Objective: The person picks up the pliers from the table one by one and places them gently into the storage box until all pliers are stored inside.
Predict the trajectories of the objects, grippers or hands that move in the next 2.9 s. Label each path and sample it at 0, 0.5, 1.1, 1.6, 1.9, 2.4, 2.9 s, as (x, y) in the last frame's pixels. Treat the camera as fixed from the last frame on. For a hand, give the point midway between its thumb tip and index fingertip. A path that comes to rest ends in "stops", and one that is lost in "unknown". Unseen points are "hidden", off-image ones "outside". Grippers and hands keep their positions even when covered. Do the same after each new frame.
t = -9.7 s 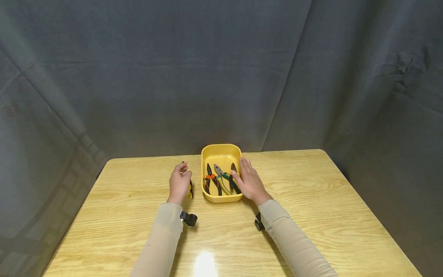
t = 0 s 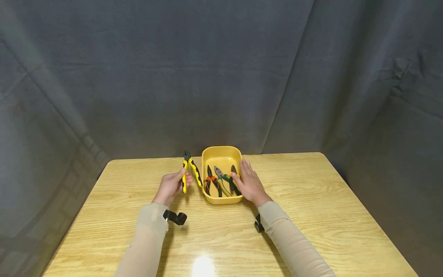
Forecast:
yellow and black pliers: hidden (196, 168) (201, 166) (205, 167) (208, 166) (212, 166) (214, 165)

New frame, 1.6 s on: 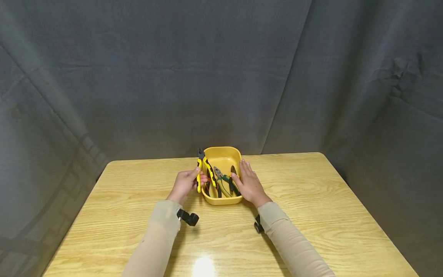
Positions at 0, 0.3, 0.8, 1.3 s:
left hand: (203, 172) (206, 171) (210, 171) (212, 170)

